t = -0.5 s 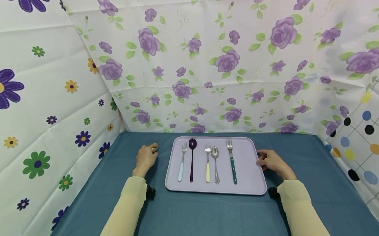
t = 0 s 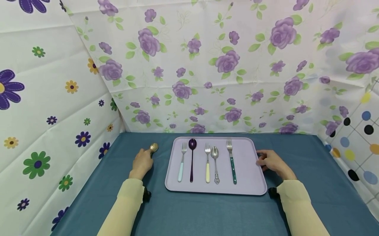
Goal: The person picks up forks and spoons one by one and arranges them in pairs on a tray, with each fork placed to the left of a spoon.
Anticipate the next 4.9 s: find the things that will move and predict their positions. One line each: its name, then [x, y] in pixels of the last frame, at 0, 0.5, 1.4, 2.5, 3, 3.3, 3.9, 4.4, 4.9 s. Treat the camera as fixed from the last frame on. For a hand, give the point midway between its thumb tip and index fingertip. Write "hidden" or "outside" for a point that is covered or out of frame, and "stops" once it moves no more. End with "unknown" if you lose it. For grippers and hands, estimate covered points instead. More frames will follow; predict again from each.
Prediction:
gold spoon with dark green handle: [149, 159] [150, 157] [184, 151] [211, 151] [221, 152] [231, 155] [239, 160] [241, 162] [242, 164]
left hand: [151, 154] [153, 151] [185, 142] [210, 143] [219, 144] [228, 147] [235, 155] [237, 158] [237, 159]

